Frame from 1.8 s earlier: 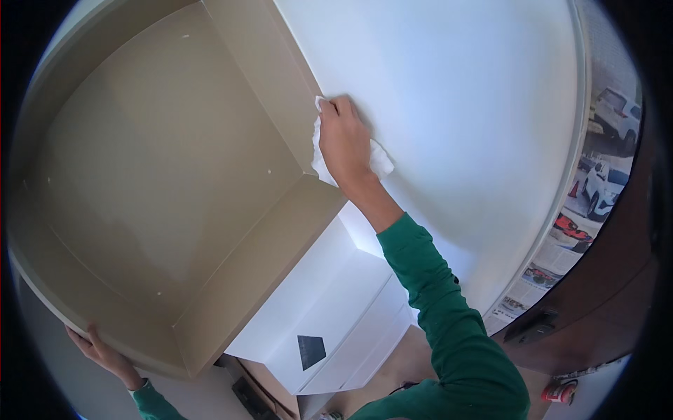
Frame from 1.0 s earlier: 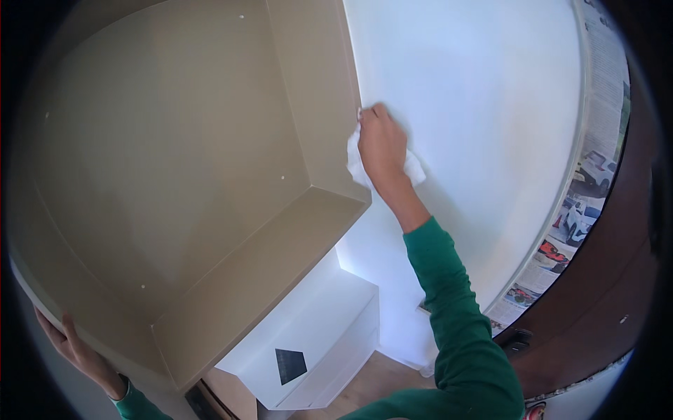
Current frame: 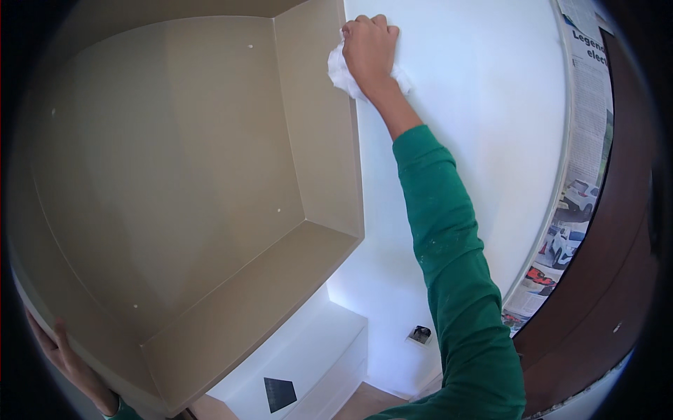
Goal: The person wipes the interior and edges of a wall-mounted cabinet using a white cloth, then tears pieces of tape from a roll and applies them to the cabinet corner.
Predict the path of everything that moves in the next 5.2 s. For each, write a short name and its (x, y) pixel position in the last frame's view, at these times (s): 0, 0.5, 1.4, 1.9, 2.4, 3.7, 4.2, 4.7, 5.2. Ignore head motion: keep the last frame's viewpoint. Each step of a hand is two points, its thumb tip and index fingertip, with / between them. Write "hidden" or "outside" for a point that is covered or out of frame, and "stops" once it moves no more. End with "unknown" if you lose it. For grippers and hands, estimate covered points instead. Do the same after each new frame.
white cloth: (349, 73) (353, 70) (355, 53) (361, 68) (363, 83) (365, 22) (360, 21) (376, 22) (369, 13)
right hand: (352, 32)/(347, 33) (352, 33)/(349, 31) (352, 13)/(353, 14) (355, 31)/(355, 29) (356, 41)/(357, 42) outside outside outside outside

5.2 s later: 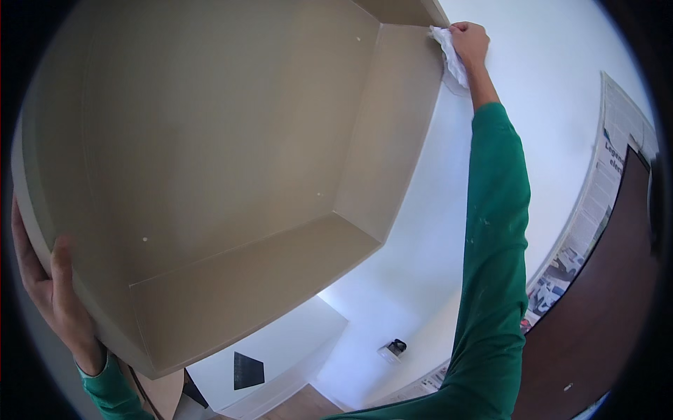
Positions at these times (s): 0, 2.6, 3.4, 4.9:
white cloth: (451, 55) (415, 202) (415, 199) (371, 236)
left hand: (63, 244)/(28, 208) (92, 240)/(76, 203) (95, 247)/(67, 198) (372, 228)/(361, 206)
right hand: (450, 25)/(451, 25) (416, 169)/(411, 165) (418, 158)/(416, 157) (427, 332)/(421, 331)

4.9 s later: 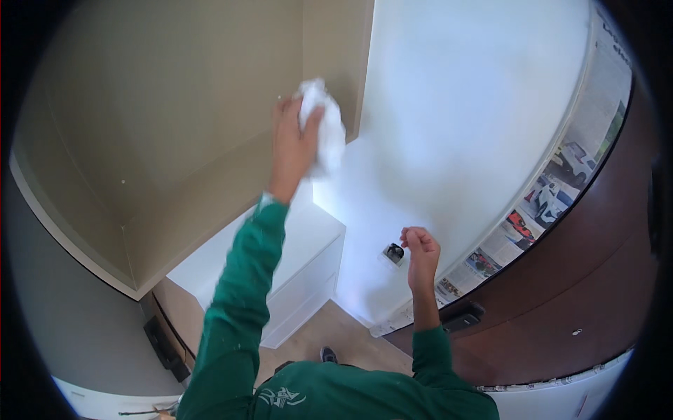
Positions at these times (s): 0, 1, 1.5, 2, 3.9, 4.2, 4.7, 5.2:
white cloth: (324, 126) (336, 148) (335, 127) (338, 138) (369, 105) (362, 117) (363, 83) outside
left hand: (322, 117)/(309, 98) (356, 132)/(353, 124) (343, 111)/(341, 105) (349, 115)/(348, 109) (207, 216)/(193, 194) (205, 217)/(190, 195) (203, 216)/(190, 193) (204, 221)/(186, 194)
right hand: (409, 233)/(404, 232) (410, 290)/(408, 290) (416, 299)/(413, 299) (412, 291)/(409, 292) (370, 120)/(364, 116) (364, 122)/(359, 120) (372, 86)/(362, 80) outside

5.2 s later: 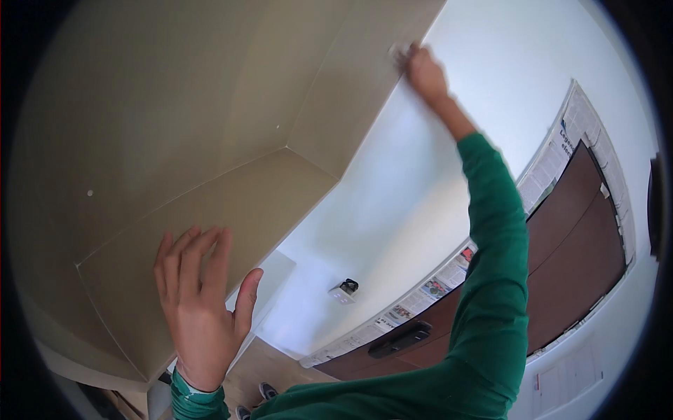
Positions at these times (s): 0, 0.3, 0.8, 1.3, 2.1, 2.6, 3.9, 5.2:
white cloth: (401, 56) (365, 143) (355, 136) (365, 144) (431, 38) (435, 4) (361, 123) (401, 24)
left hand: (247, 272)/(224, 236) (250, 277)/(229, 239) (251, 276)/(229, 240) (250, 276)/(231, 239) (250, 282)/(225, 243) (254, 288)/(227, 248) (232, 265)/(207, 235) (240, 284)/(211, 245)
right hand: (403, 62)/(404, 56) (377, 144)/(363, 134) (365, 140)/(352, 128) (370, 146)/(352, 135) (424, 26)/(419, 14) (433, 4)/outside (363, 112)/(355, 101) outside

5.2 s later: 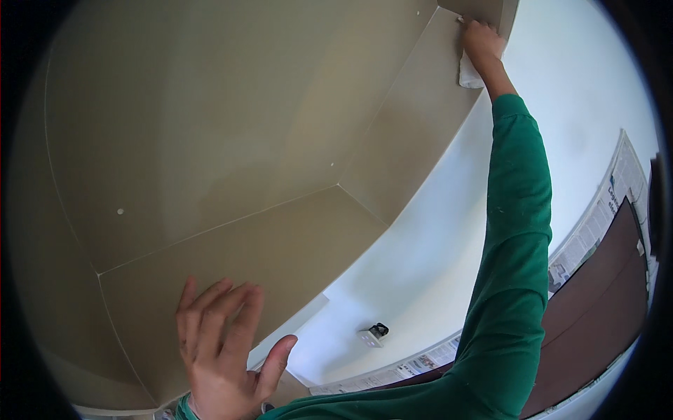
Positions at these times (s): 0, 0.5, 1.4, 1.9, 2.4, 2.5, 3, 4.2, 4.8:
white cloth: (469, 69) (478, 126) (386, 237) (220, 259) (356, 238) (334, 250) outside (286, 394) (384, 318)
left hand: (285, 338)/(262, 296) (279, 338)/(257, 296) (308, 415)/(312, 404) outside outside outside outside outside outside
right hand: (470, 26)/(469, 23) (468, 84)/(463, 68) (374, 203)/(372, 197) (226, 280)/(215, 270) (335, 212)/(339, 202) (298, 226)/(302, 212) (239, 408)/(208, 393) (292, 371)/(281, 376) (406, 281)/(395, 278)

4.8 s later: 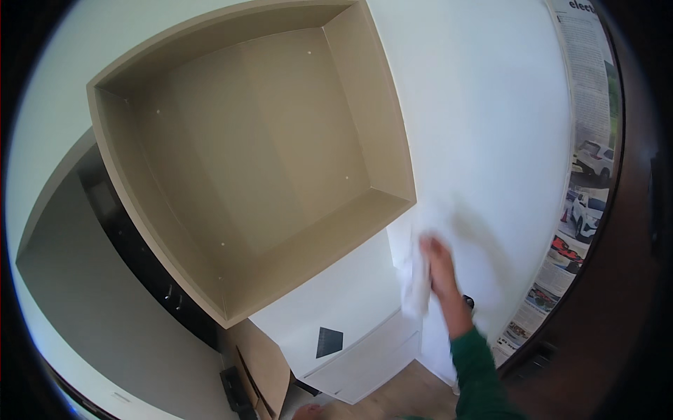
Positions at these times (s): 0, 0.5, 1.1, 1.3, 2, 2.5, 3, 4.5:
white cloth: (415, 278) (386, 31) (321, 18) (226, 42) (183, 43) (200, 61) (318, 295) hidden
left hand: (320, 403)/(319, 399) (307, 403)/(306, 401) outside outside outside outside outside unknown
right hand: (425, 240)/(418, 240) outside outside (185, 15)/(183, 10) (135, 33)/(134, 30) (173, 49)/(165, 46) (306, 298)/(295, 300) outside

